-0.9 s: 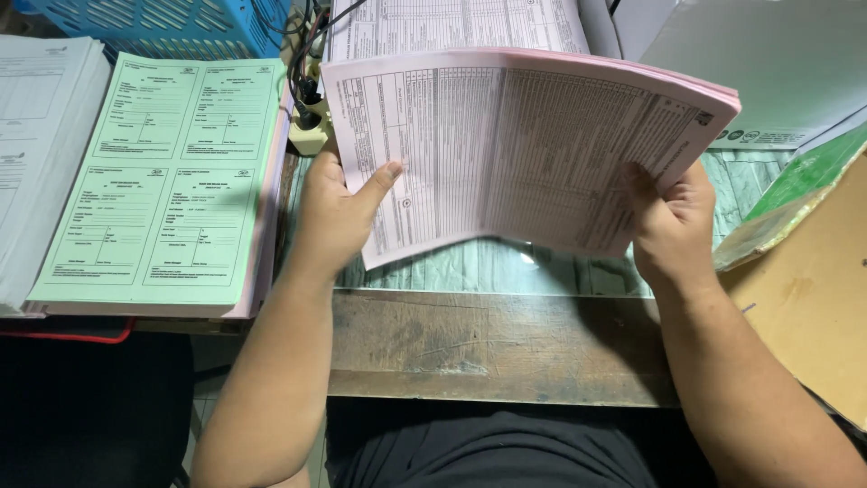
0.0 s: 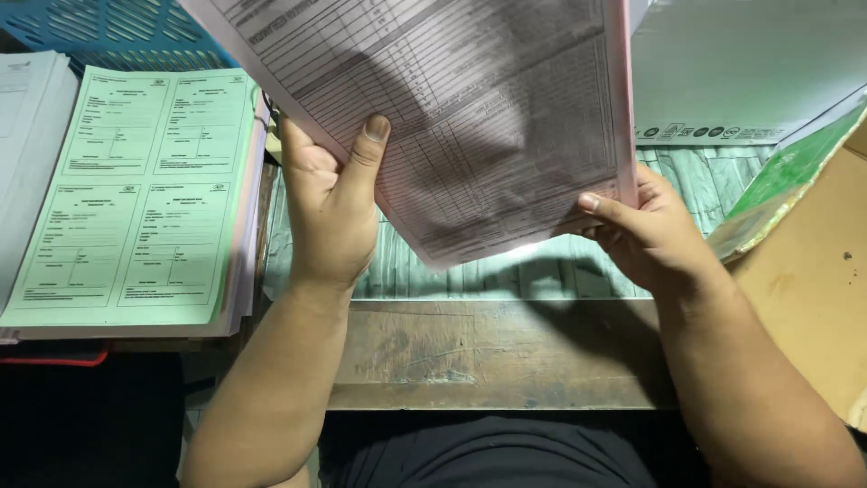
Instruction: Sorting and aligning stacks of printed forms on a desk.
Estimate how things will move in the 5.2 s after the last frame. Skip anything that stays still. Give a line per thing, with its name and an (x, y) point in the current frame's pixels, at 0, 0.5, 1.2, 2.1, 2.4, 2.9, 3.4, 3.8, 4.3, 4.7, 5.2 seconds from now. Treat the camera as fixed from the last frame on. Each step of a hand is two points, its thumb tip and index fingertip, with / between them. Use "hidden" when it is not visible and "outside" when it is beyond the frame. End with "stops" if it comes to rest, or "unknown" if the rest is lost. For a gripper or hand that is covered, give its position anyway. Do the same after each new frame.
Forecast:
stack of pink printed forms: (454, 88) (521, 102) (539, 104) (602, 113) (543, 98) (483, 144) (496, 137) (498, 137) (499, 147) (553, 254) (601, 280)
left hand: (381, 124)/(335, 74) (425, 154)/(387, 141) (449, 148)/(405, 130) (437, 215)/(417, 201) (364, 168)/(331, 125) (356, 170)/(348, 158) (375, 178)/(347, 157) (376, 177)/(347, 159) (375, 186)/(362, 159) (395, 207)/(410, 183) (556, 172)/(578, 191)
right hand: (583, 204)/(585, 175) (592, 186)/(625, 155) (605, 165)/(624, 136) (670, 168)/(695, 128) (677, 144)/(718, 86) (583, 195)/(598, 147) (602, 170)/(631, 124) (604, 177)/(627, 131) (608, 178)/(619, 143) (711, 316)/(691, 269) (688, 445)/(679, 429)

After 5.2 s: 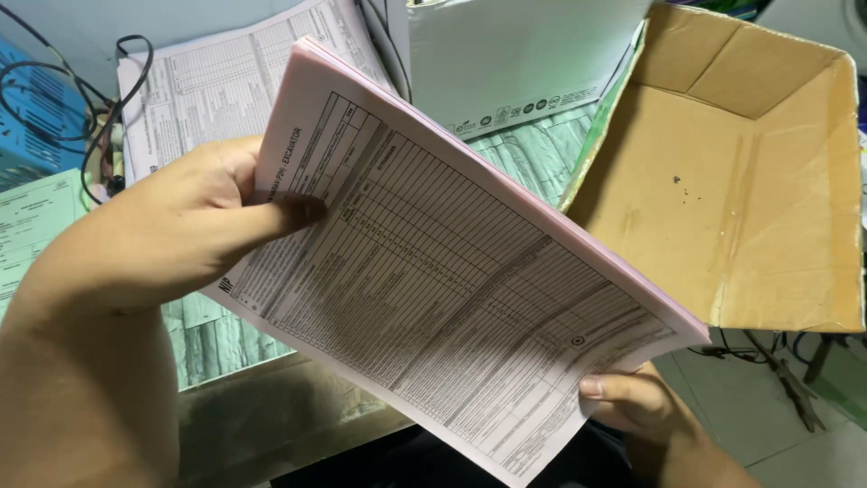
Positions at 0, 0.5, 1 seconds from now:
stack of pink printed forms: (440, 278) (424, 278) (419, 294)
left hand: (317, 207)/(358, 215) (321, 206)/(349, 201) (312, 236)/(338, 216)
right hand: (586, 393)/(569, 384) (538, 360)/(500, 351) (527, 347)/(514, 301)

